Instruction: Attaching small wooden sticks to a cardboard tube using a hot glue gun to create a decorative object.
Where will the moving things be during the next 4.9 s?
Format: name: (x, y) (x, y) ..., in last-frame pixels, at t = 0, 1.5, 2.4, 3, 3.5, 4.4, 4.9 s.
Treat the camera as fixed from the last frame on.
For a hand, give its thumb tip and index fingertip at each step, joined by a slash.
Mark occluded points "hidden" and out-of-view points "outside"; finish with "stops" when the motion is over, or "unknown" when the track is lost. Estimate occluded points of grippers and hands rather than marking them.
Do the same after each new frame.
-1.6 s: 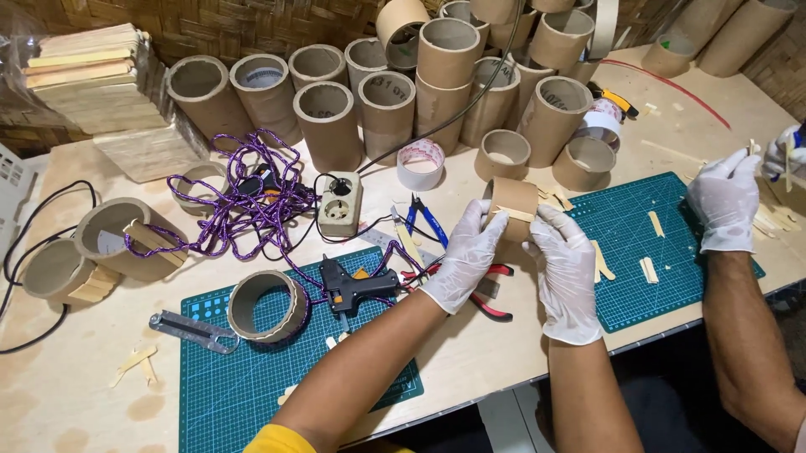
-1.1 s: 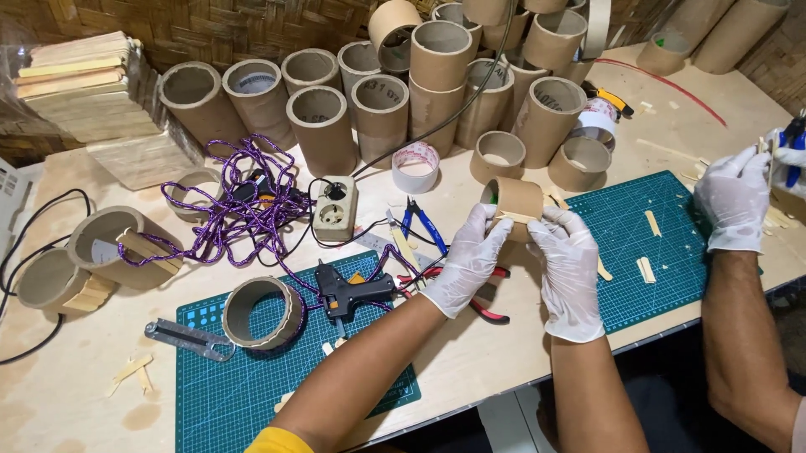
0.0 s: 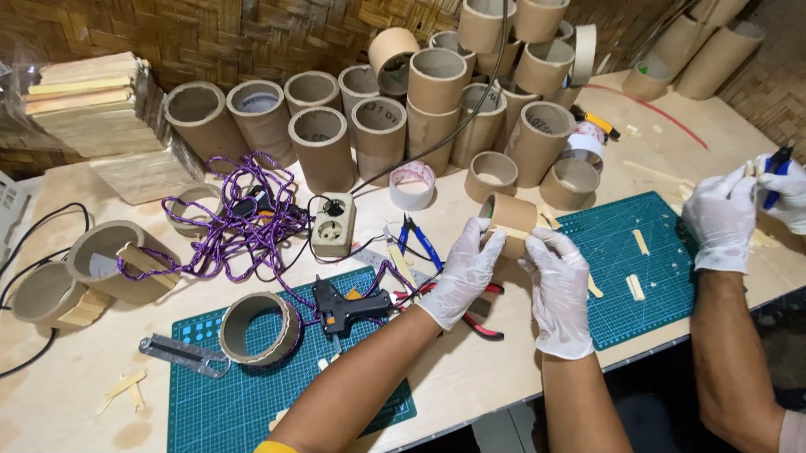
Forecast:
short cardboard tube with green mark: (509, 224) (516, 219) (455, 204) stops
small wooden stick: (511, 232) (515, 225) hidden hidden hidden (504, 287) (494, 279)
left hand: (508, 230)/(503, 226) (511, 225)/(508, 222) (459, 226)/(462, 215) (150, 313)/(166, 279) (110, 326)/(109, 301) (258, 118)/(255, 122) (429, 95)/(442, 57)
right hand: (528, 237)/(537, 227) (540, 237)/(544, 232) (527, 236)/(541, 221) (560, 265)/(564, 255) (551, 234)/(550, 230) (511, 289)/(513, 273) (500, 282)/(504, 267)

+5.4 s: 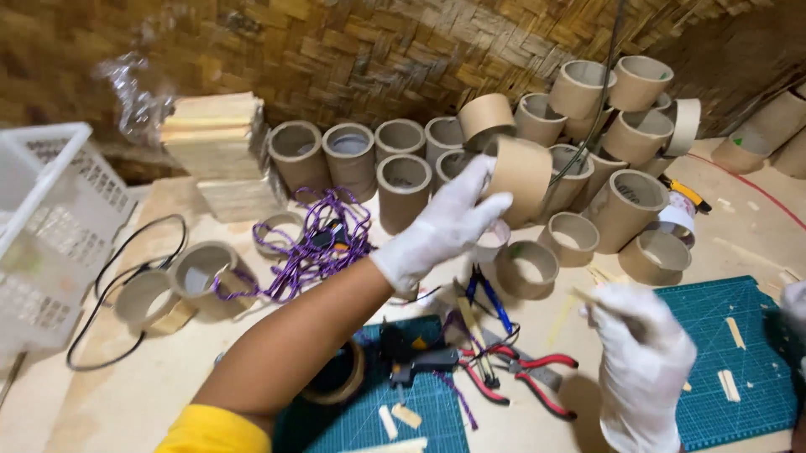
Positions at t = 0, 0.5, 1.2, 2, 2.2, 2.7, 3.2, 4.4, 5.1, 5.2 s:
plain cardboard tube: (519, 179) (402, 343) (401, 358) (412, 346) (417, 350) (415, 347) (412, 351) (396, 344) (424, 296) (458, 267)
small wooden stick: (587, 298) (403, 353) (402, 391) (417, 369) (419, 368) (419, 368) (418, 374) (403, 389) (573, 336) (593, 329)
left hand: (506, 200)/(505, 171) (405, 380)/(417, 334) (403, 402)/(398, 370) (408, 377)/(409, 350) (409, 373)/(419, 351) (411, 374)/(420, 353) (403, 376)/(414, 354) (390, 386)/(384, 396) (429, 342)/(439, 322) (461, 310)/(475, 291)
right hand: (587, 307)/(597, 292) (427, 367)/(423, 349) (420, 409)/(414, 389) (438, 388)/(442, 377) (441, 384)/(446, 374) (445, 376)/(447, 366) (457, 368)/(450, 346) (438, 372)/(475, 323) (486, 343)/(481, 347) (535, 330)/(546, 328)

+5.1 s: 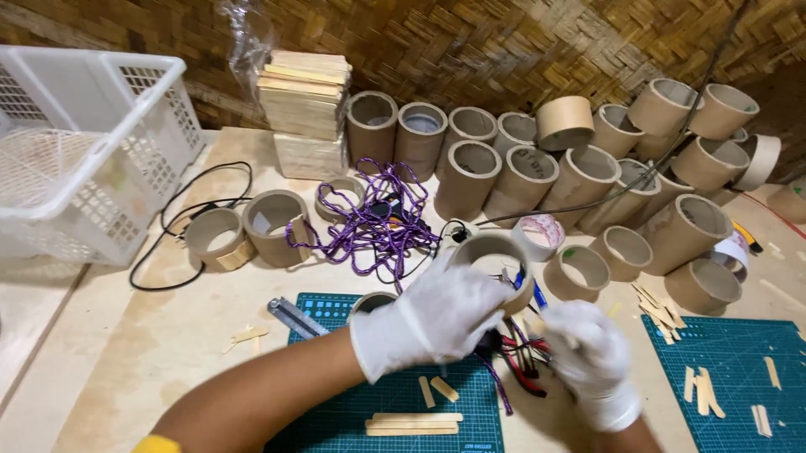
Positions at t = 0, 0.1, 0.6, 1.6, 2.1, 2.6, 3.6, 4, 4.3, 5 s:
plain cardboard tube: (495, 269) (528, 249) (602, 255) (596, 258) stops
small wooden stick: (642, 328) (662, 327) (749, 318) (481, 393) hidden hidden hidden hidden hidden hidden
cardboard tube covered with wooden sticks: (373, 307) (373, 307) (373, 307) (373, 307) (373, 307) (373, 307) (373, 307) (379, 325) (372, 297) (319, 268)
left hand: (496, 312)/(509, 295) (526, 289)/(543, 274) (577, 273)/(595, 277) (477, 340)/(484, 311) outside/(520, 383) (280, 361)/(302, 328) (300, 329)/(306, 306) (387, 365)/(383, 349) (375, 330)/(375, 302) (299, 293)/(309, 265)
right hand: (545, 325)/(540, 328) (595, 320)/(610, 320) (736, 315)/(747, 314) (490, 394)/(477, 386) (540, 439)/(544, 431) (526, 430)/(546, 441) (507, 430)/(478, 412) (473, 368)/(459, 317) (468, 364)/(460, 320) (529, 307)/(516, 292)

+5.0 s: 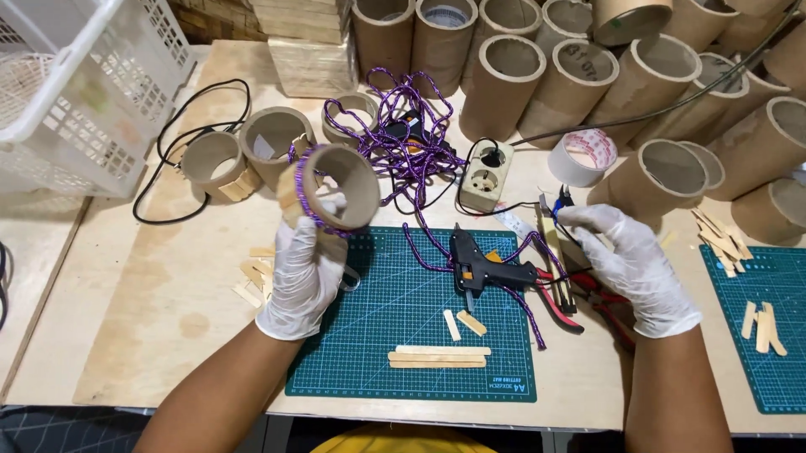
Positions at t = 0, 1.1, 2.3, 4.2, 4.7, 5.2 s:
cardboard tube covered with wooden sticks: (329, 190) (320, 193) (351, 211) (380, 248) (394, 253) (403, 264)
black hot glue gun: (482, 268) (702, 154) (647, 174) (526, 308) (506, 319) (499, 314)
purple cord: (405, 138) (405, 138) (375, 140) (377, 147) stops
left hand: (307, 218)/(317, 188) (292, 222)/(306, 185) (335, 254)/(338, 195) (392, 278)/(396, 242) (405, 284)/(412, 252) (410, 293)/(417, 252)
right hand: (576, 235)/(561, 218) (698, 189)/(723, 159) (455, 255)/(456, 244) (524, 323)/(505, 306) (515, 306)/(472, 321) (490, 328)/(481, 318)

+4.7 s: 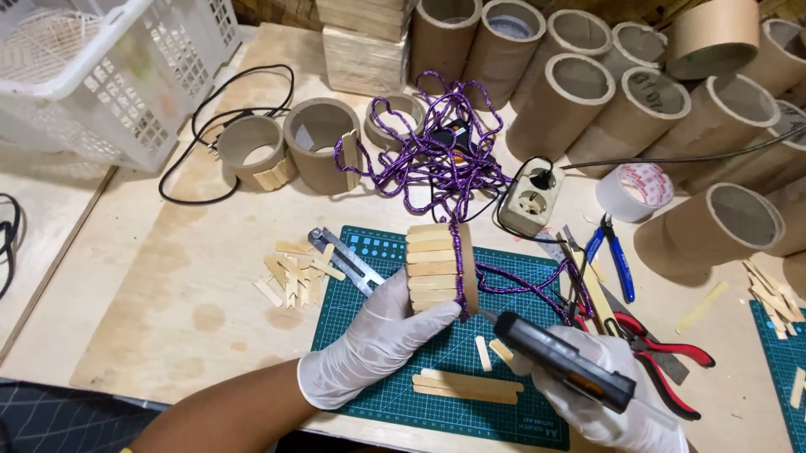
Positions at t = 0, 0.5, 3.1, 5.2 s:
cardboard tube covered with wooden sticks: (441, 269) (448, 282) (417, 249) (443, 273)
black hot glue gun: (563, 360) (561, 354) hidden (541, 353)
left hand: (458, 307)/(461, 270) (460, 318)/(465, 271) (398, 257)/(412, 212) (456, 317)/(456, 264)
right hand: (563, 343)/(514, 353) (538, 365)/(526, 352) (740, 295)/(708, 268) (515, 370)/(518, 345)

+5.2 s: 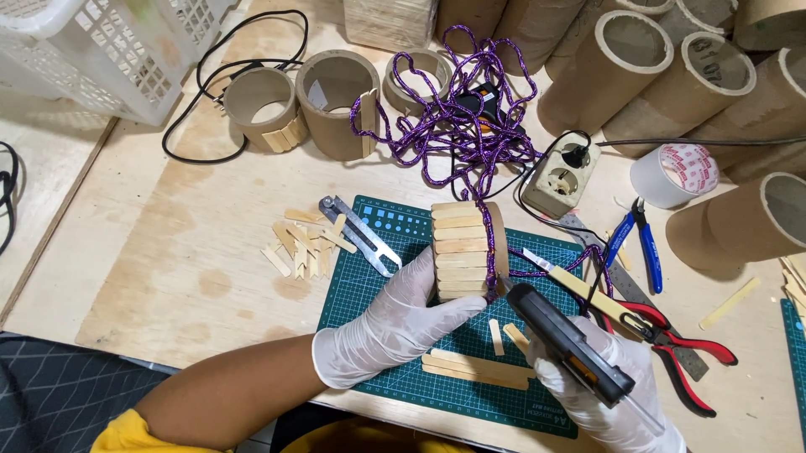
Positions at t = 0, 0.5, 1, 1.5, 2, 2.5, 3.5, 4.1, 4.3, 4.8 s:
cardboard tube covered with wooden sticks: (469, 252) (463, 248) (459, 246) (458, 247) (457, 248) (452, 239) (422, 209) (391, 182) (398, 188) (415, 201)
black hot glue gun: (567, 342) (565, 346) (562, 350) (559, 354) (554, 357) (596, 321) outside stops
pale yellow craft knife: (594, 298) (594, 298) (594, 298) (594, 298) (594, 298) (594, 298) (576, 288) (577, 326) stops
left hand: (482, 301)/(482, 243) (480, 297)/(476, 237) (477, 294)/(471, 236) (474, 288)/(472, 232) (470, 287)/(464, 233) (462, 276)/(459, 215) (445, 255)/(432, 196) (415, 229)/(390, 171) (428, 230)/(402, 174) (427, 218)/(438, 189)
right hand: (533, 355)/(538, 330) (533, 349)/(553, 329) (530, 366)/(540, 336) (583, 333)/(540, 333) (524, 371)/(529, 340) (577, 357)/(581, 318) (594, 300)/(592, 274) (598, 307)/(587, 280) (523, 246)/(511, 234) (503, 220)/(504, 205)

